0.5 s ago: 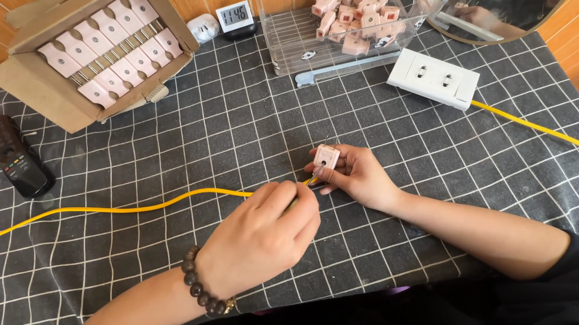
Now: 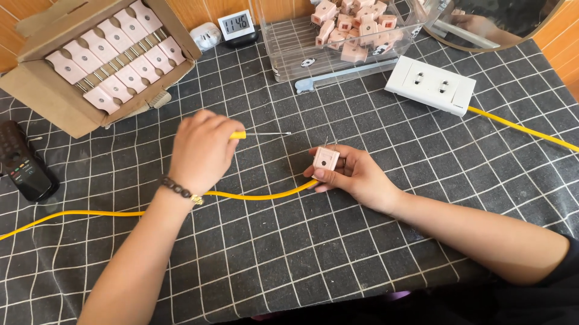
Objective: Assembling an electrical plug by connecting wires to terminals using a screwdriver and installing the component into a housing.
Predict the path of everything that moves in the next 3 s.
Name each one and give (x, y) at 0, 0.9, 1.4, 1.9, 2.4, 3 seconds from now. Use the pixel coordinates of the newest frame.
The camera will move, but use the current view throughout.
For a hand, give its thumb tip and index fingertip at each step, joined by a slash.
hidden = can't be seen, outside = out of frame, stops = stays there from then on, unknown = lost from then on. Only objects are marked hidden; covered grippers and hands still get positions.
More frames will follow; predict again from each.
pink plug with yellow cord: (326, 160) (319, 201) (292, 174) (289, 172) (300, 179) (312, 173)
white power strip with yellow cord: (431, 86) (431, 86) (428, 85) (320, 177) (317, 186) (325, 172)
left hand: (235, 143)/(240, 132) (317, 209)/(326, 183) (294, 185)/(290, 161) (302, 181)/(292, 164) (316, 187)/(301, 175) (319, 206)/(306, 156)
right hand: (315, 174)/(308, 153) (326, 177)/(308, 197) (410, 105)/(467, 74) (328, 209)/(328, 148) (317, 218)/(321, 161) (349, 231)/(338, 151)

